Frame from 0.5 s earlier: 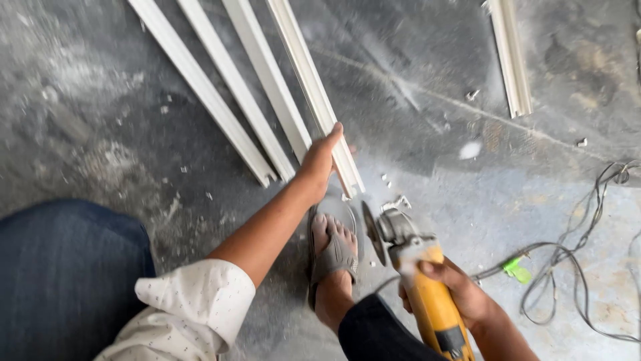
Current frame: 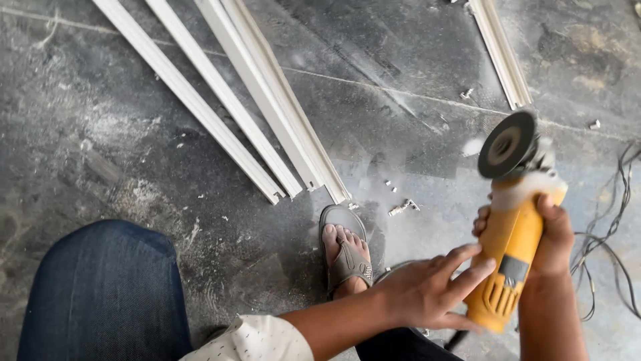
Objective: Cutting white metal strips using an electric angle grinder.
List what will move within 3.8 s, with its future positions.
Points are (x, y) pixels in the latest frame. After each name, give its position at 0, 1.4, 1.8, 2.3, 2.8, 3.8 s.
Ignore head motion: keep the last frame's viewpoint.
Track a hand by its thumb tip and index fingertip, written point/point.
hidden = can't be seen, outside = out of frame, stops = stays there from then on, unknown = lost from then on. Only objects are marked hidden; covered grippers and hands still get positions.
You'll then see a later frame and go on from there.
yellow angle grinder: (513, 226) (453, 164) (445, 144) (459, 181) stops
white grooved metal strip: (285, 100) (285, 100) (285, 100) (250, 152) (163, 81) (128, 116)
white flat metal strip: (260, 95) (260, 95) (246, 129) (249, 123) (210, 67) (197, 78)
white narrow metal strip: (226, 97) (226, 97) (226, 97) (226, 97) (145, 84) (143, 96)
white narrow metal strip: (191, 100) (191, 100) (191, 100) (191, 100) (93, 85) (130, 102)
left hand: (477, 330)/(486, 265) (323, 205)/(315, 196) (309, 207)/(294, 199) (309, 208)/(303, 208) (269, 193)/(236, 186) (257, 191)/(231, 188)
right hand: (540, 199)/(493, 194) (434, 177)/(447, 173) (422, 173)/(442, 170) (306, 200)/(330, 188) (311, 208)/(318, 191) (291, 218)/(313, 190)

